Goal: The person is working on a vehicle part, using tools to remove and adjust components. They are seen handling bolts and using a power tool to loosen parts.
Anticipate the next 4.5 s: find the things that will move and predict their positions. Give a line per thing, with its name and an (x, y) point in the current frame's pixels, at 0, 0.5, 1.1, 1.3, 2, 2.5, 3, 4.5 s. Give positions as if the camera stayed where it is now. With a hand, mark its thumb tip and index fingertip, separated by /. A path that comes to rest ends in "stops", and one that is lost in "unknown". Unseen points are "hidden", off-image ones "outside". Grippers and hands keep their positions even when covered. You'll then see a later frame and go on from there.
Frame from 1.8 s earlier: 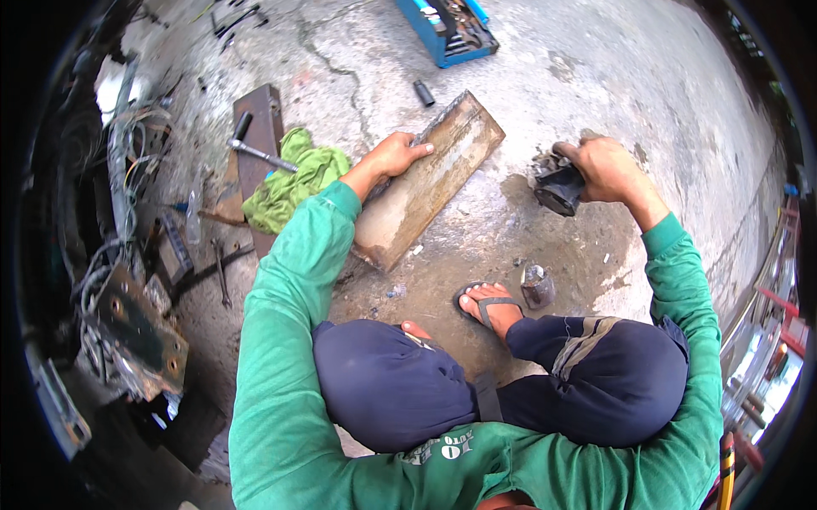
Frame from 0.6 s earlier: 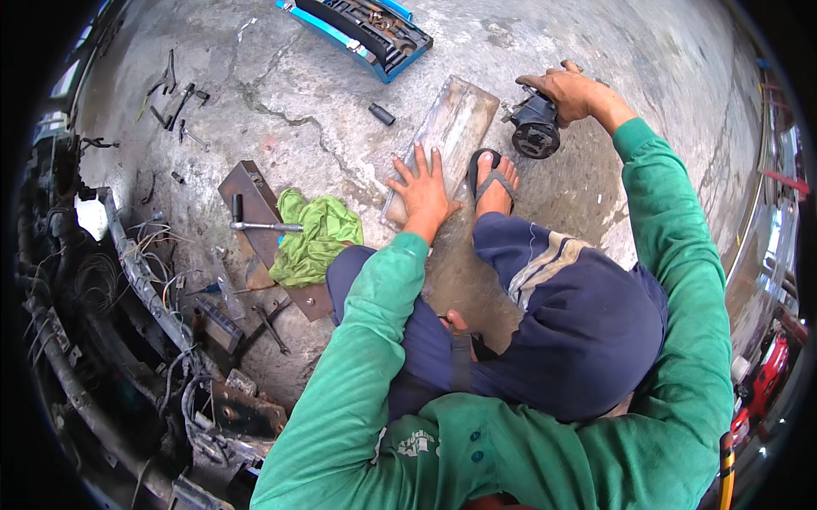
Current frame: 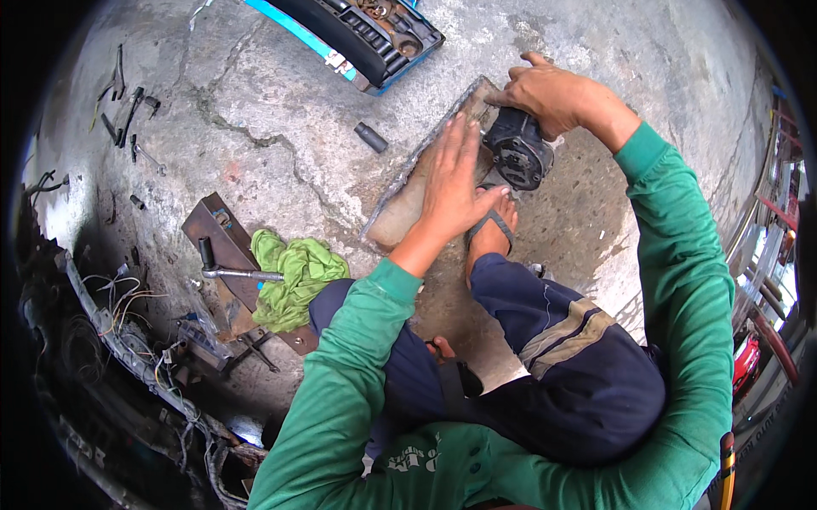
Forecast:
worn wooden plank: (431, 172) (431, 172) (431, 172) (431, 172) (452, 180) (452, 173) (444, 147) (444, 151)
dark metal steering gearbox: (518, 144) (524, 104) (503, 95) (496, 104) (509, 98) (508, 93) (521, 79) (525, 80)
left hand: (501, 193)/(481, 131) (495, 144)/(486, 97) (458, 192)/(445, 153) (456, 189)/(448, 159) (434, 168)/(420, 142) (417, 151)/(410, 140) (436, 165)/(433, 147) (452, 172)/(443, 129)
right hand: (556, 128)/(501, 102) (527, 154)/(550, 89) (516, 130)/(522, 71) (518, 132)/(519, 79) (527, 129)/(529, 79) (527, 126)/(531, 82) (536, 112)/(545, 70) (535, 114)/(544, 95)

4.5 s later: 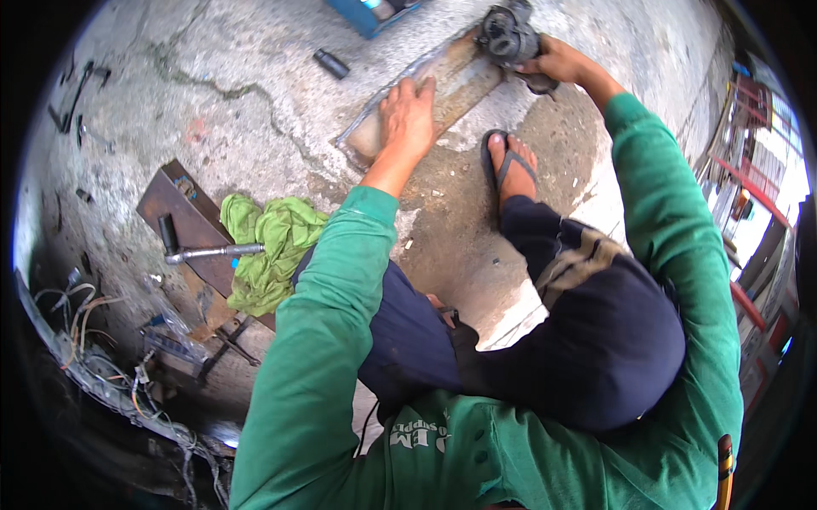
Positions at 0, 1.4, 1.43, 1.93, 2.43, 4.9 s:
worn wooden plank: (425, 102) (462, 81) stops
dark metal steering gearbox: (511, 37) (475, 48) (478, 47) (470, 41) (489, 37) (455, 48)
left hand: (438, 122)/(430, 78) (495, 70)/(453, 53) (496, 71)/(458, 53) (489, 67)/(455, 49) (490, 58)/(451, 39) (463, 20)/(435, 27)
right hand: (520, 69)/(527, 52) (543, 94)/(516, 61) (548, 87)/(518, 60) (513, 64)/(505, 49) (540, 87)/(498, 96) (588, 48)/(574, 38)

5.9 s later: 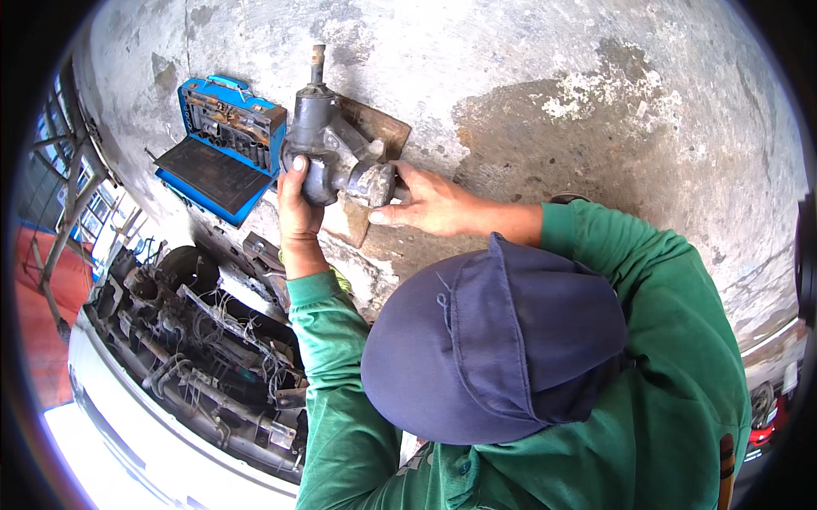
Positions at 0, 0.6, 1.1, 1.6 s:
dark metal steering gearbox: (328, 148) (329, 151) (331, 155) (344, 142)
left hand: (293, 160)/(311, 142) (292, 155)/(308, 142) (309, 156)/(305, 144) (320, 133)/(282, 116)
right hand: (372, 218)/(384, 170) outside unknown

